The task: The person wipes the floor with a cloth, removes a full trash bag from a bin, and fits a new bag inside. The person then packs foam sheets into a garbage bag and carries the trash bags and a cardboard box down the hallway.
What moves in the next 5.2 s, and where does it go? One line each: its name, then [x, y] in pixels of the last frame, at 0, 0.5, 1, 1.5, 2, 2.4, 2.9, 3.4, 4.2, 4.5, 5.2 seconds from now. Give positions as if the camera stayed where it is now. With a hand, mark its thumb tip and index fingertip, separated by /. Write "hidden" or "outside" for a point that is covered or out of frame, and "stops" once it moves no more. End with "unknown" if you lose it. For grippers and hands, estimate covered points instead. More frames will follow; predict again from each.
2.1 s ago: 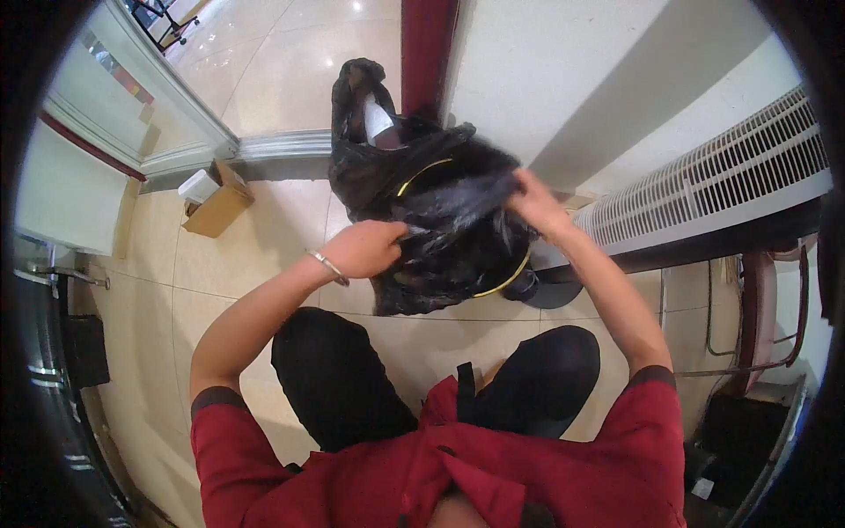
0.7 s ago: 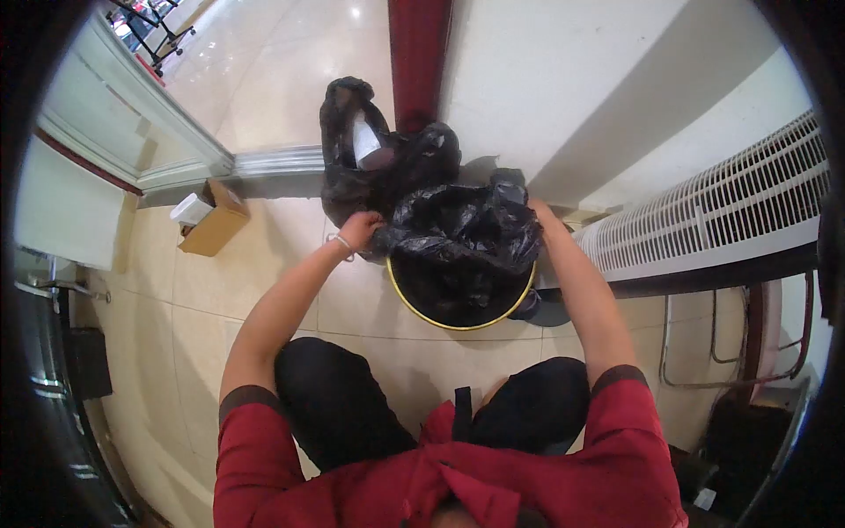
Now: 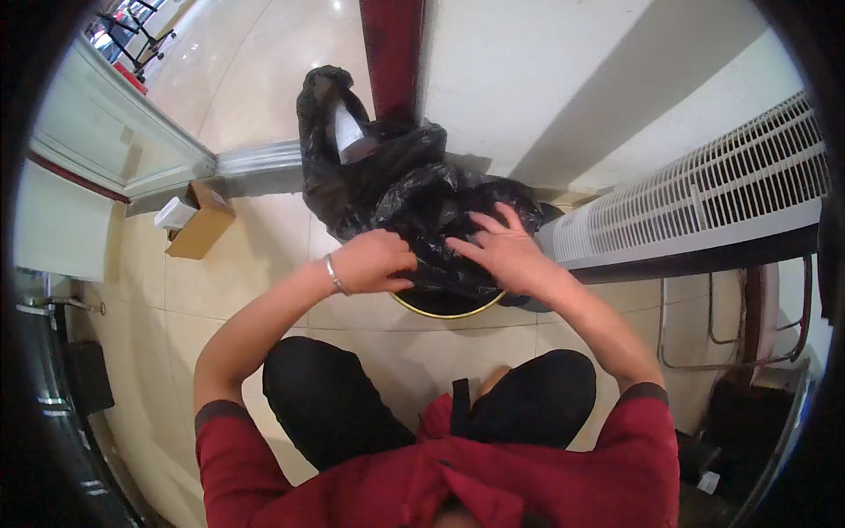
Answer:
black bin liner: [449, 227] [447, 244] [447, 237] [448, 241] [448, 239] [445, 243] [432, 245] [435, 254] [438, 260] [437, 257] [445, 271]
yellow-rimmed trash bin: [446, 271] [446, 271] [446, 271] [444, 249] [444, 248] [444, 248] [443, 251] [439, 260] [440, 266] [441, 263] [445, 276]
left hand: [407, 280]/[413, 266] [374, 310]/[397, 308] [362, 278]/[372, 270] [374, 261]/[377, 230] [391, 259]/[387, 231] [371, 227]/[378, 233] [364, 254]/[367, 237] [368, 272]/[372, 252] [367, 283]/[372, 263] [373, 284]/[380, 269] [370, 291]/[380, 277]
right hand: [489, 257]/[464, 246] [510, 294]/[512, 288] [542, 251]/[544, 227] [519, 216]/[508, 221] [456, 260]/[459, 258] [501, 243]/[477, 226] [516, 292]/[512, 267] [528, 256]/[534, 246] [522, 270]/[528, 264] [540, 269]/[531, 260] [534, 280]/[540, 268]

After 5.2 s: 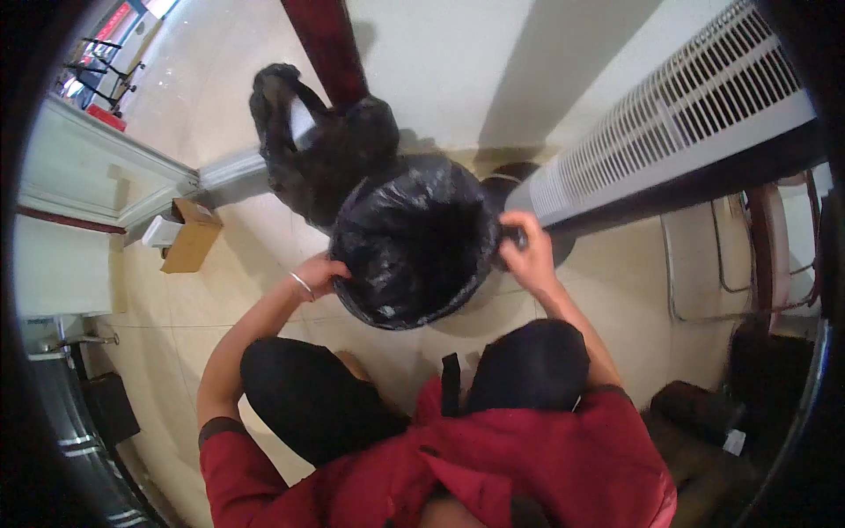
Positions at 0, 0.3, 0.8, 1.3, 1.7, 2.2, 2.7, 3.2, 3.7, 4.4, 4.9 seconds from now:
black bin liner: [412, 242] [418, 236] [419, 244] [419, 242] [419, 241] [422, 244] [425, 248] [421, 251] [422, 256] [426, 256] [435, 244]
yellow-rimmed trash bin: [412, 247] [414, 241] [417, 249] [417, 247] [418, 246] [421, 249] [424, 253] [420, 256] [421, 261] [426, 261] [436, 252]
left hand: [346, 273]/[356, 259] [351, 272]/[362, 256] [352, 274]/[362, 257] [353, 276]/[363, 258] [350, 269]/[357, 247] [352, 271]/[359, 252] [353, 275]/[361, 254] [353, 274]/[361, 257] [349, 271]/[354, 258] [351, 267]/[360, 254] [366, 261]/[372, 234]
right hand: [504, 238]/[508, 224] [521, 234]/[511, 217] [524, 233]/[527, 228] [516, 237]/[510, 228] [505, 225]/[502, 234] [516, 246]/[511, 238] [505, 245]/[506, 250] [502, 256]/[501, 247] [508, 260]/[501, 254] [516, 263]/[498, 249] [423, 276]/[413, 261]

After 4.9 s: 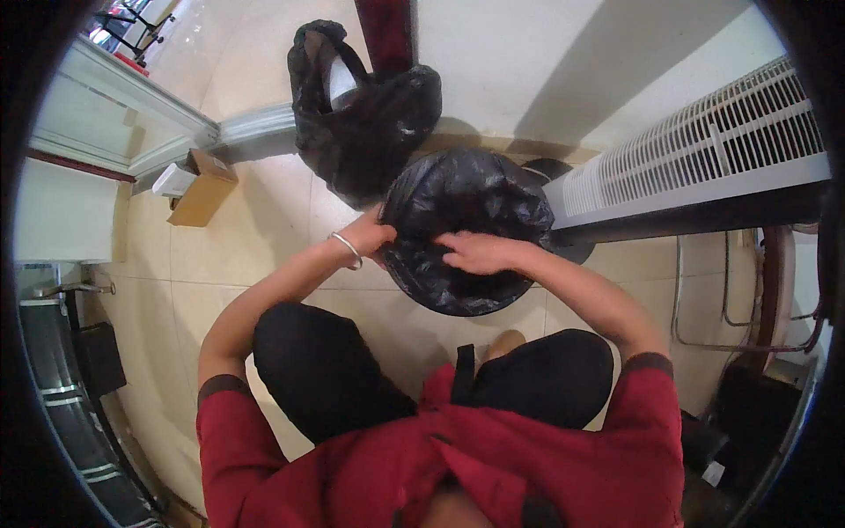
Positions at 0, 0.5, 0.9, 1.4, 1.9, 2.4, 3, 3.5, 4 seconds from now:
black bin liner: [465, 227] [450, 205] [438, 212] stops
yellow-rimmed trash bin: [465, 235] [449, 211] [441, 219] stops
full black trash bag: [359, 116] [359, 116] [359, 116] [359, 116] [359, 116] [347, 128] [321, 127] [230, 73] hidden
cardboard box with white packaging: [199, 189] [199, 189] [199, 189] [199, 189] [199, 189] [199, 189] [204, 189] [110, 206] hidden
dark blue cloth: hidden [527, 251] [548, 239] [585, 217] [410, 135] [380, 111] [314, 146] [145, 13] hidden
clear plastic sheet: hidden hidden hidden [271, 336] [270, 328] [259, 315] [215, 262] [101, 293] hidden
left hand: [393, 234]/[401, 208] [379, 210]/[380, 190] [347, 205]/[340, 192] [253, 340]/[248, 334] [233, 305]/[221, 304] [211, 274]/[207, 269] [198, 206]/[190, 197] [89, 241]/[82, 221] unknown
right hand: [448, 258]/[439, 242] [533, 254]/[533, 240] [520, 271]/[518, 259] [629, 181]/[589, 169] [391, 115]/[372, 82] [372, 100]/[377, 89] [299, 131]/[309, 120] [140, 5]/outside unknown

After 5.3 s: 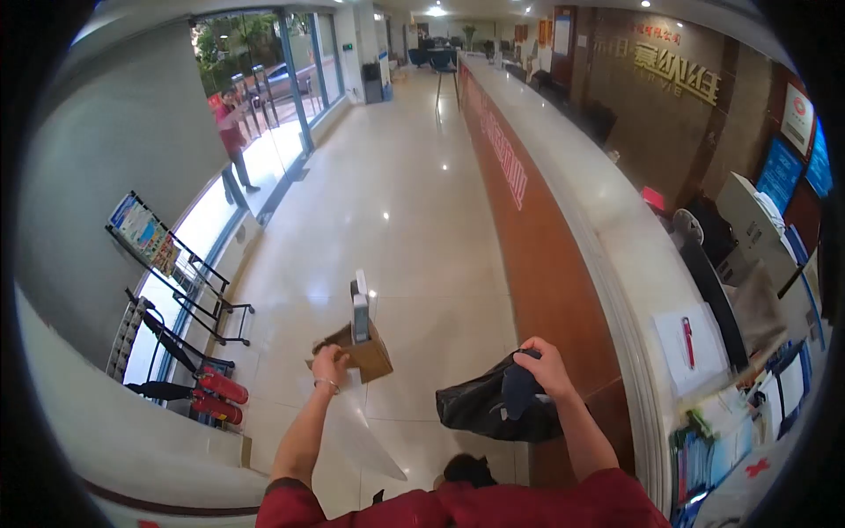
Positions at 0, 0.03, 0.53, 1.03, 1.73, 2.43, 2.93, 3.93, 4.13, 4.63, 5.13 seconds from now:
full black trash bag: [491, 404] [490, 396] [490, 253] [450, 159] [441, 119] [440, 90] [431, 82] [415, 68] [417, 68] [426, 64] [442, 64]
cardboard box with white packaging: [357, 348] [355, 340] [324, 270] [341, 187] [365, 129] [386, 91] [391, 82] [396, 69] [398, 66] [409, 63] [427, 59]
dark blue cloth: [520, 389] [519, 378] [490, 213] [462, 138] [442, 99] [434, 78] [433, 71] [418, 60] [417, 59] [428, 57] [442, 57]
clear plastic sheet: [359, 436] [357, 428] hidden hidden hidden hidden [385, 86] [390, 72] [394, 69] hidden hidden
left hand: [346, 358]/[340, 353] [345, 347]/[339, 342] [321, 273]/[317, 272] [338, 187]/[336, 188] [361, 130]/[359, 130] [381, 92]/[380, 91] [388, 83]/[387, 82] [394, 70]/[393, 69] [395, 67]/[395, 66] [406, 63]/[406, 63] [424, 59]/[424, 59]
right hand: [518, 357]/[523, 355] [517, 348]/[522, 346] [483, 198]/[486, 198] [465, 126]/[467, 127] [443, 94]/[444, 94] [435, 74]/[436, 74] [435, 68]/[436, 69] [420, 58]/[420, 59] [418, 58]/[418, 59] [430, 55]/[430, 56] [444, 56]/[444, 56]

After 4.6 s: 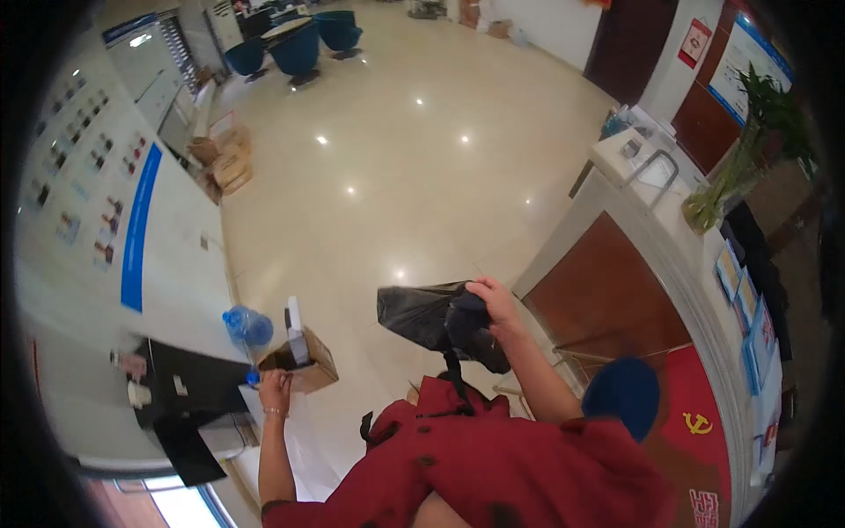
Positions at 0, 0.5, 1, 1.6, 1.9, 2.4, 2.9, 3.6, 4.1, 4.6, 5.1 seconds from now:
full black trash bag: [425, 317] [450, 154] [484, 94] [513, 69] [536, 63] [571, 63] [602, 74] [623, 101] [622, 118] stops
cardboard box with white packaging: [300, 360] [341, 150] [395, 76] [451, 49] [477, 44] [538, 49] [567, 55] [598, 84] [592, 97] stops
dark blue cloth: [467, 321] [460, 154] [500, 101] [522, 70] [546, 66] [577, 66] [606, 75] [624, 95] [622, 110] stops
clear plastic sheet: hidden hidden hidden [435, 56] [473, 49] [521, 44] [552, 49] [585, 80] [581, 95] [581, 107] [590, 95]
left hand: [289, 377]/[284, 375] [323, 174]/[321, 172] [385, 86]/[384, 85] [440, 53]/[440, 52] [468, 46]/[468, 46] [533, 49]/[532, 49] [562, 54]/[562, 54] [592, 85]/[592, 86] [588, 99]/[587, 99] [585, 104]/[580, 105] [589, 91]/[587, 91]
right hand: [470, 285]/[470, 285] [462, 136]/[463, 139] [511, 95]/[512, 96] [531, 66]/[532, 67] [554, 64]/[554, 65] [585, 66]/[585, 67] [612, 76]/[612, 77] [628, 98]/[629, 98] [625, 112]/[626, 113] stops

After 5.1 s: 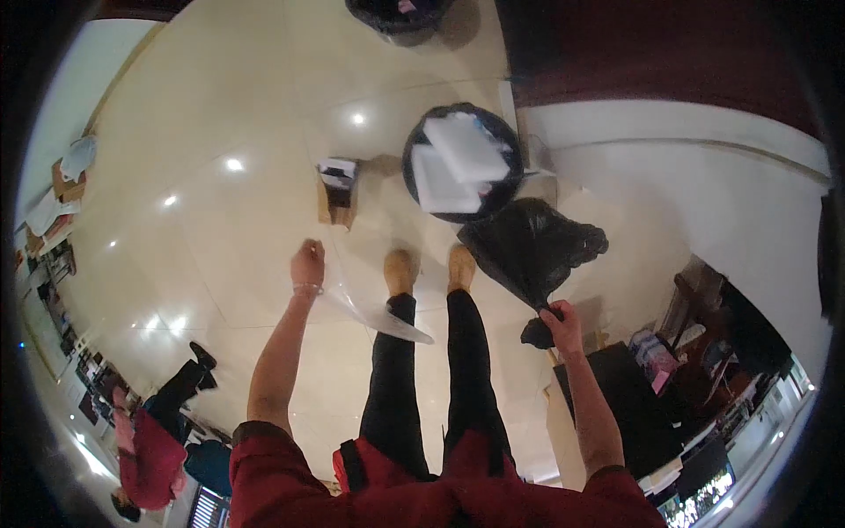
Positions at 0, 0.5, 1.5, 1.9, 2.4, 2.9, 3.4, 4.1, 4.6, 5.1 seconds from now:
full black trash bag: [531, 248] [529, 233] [548, 213] [551, 216] [552, 218] [551, 217] [558, 225] [559, 220] [550, 214] [549, 214]
dark blue cloth: [537, 333] [542, 309] [494, 246] [498, 248] [507, 258] [498, 265] [510, 287] [524, 289] stops
clear plastic sheet: [374, 314] [360, 285] [411, 216] [407, 236] [412, 234] [423, 238] [427, 267] [415, 235] [426, 181] [423, 173]
black lined bin filled with foam sheets: [462, 162] [462, 162] [453, 171] [457, 191] [466, 207] [470, 210] [477, 231] [482, 240] stops
left hand: [319, 242]/[316, 247] [370, 209]/[368, 206] [406, 129]/[406, 135] [404, 161]/[407, 158] [425, 173]/[430, 169] [423, 185]/[426, 183] [428, 214]/[429, 212] [426, 182]/[421, 182] [439, 103]/[431, 94] [421, 91]/[418, 89]
right hand: [544, 310]/[548, 309] [546, 282]/[551, 281] [490, 221]/[504, 217] [509, 223]/[516, 222] [515, 237]/[525, 232] [502, 243]/[508, 240] [521, 267]/[523, 269] [534, 268]/[535, 272] stops

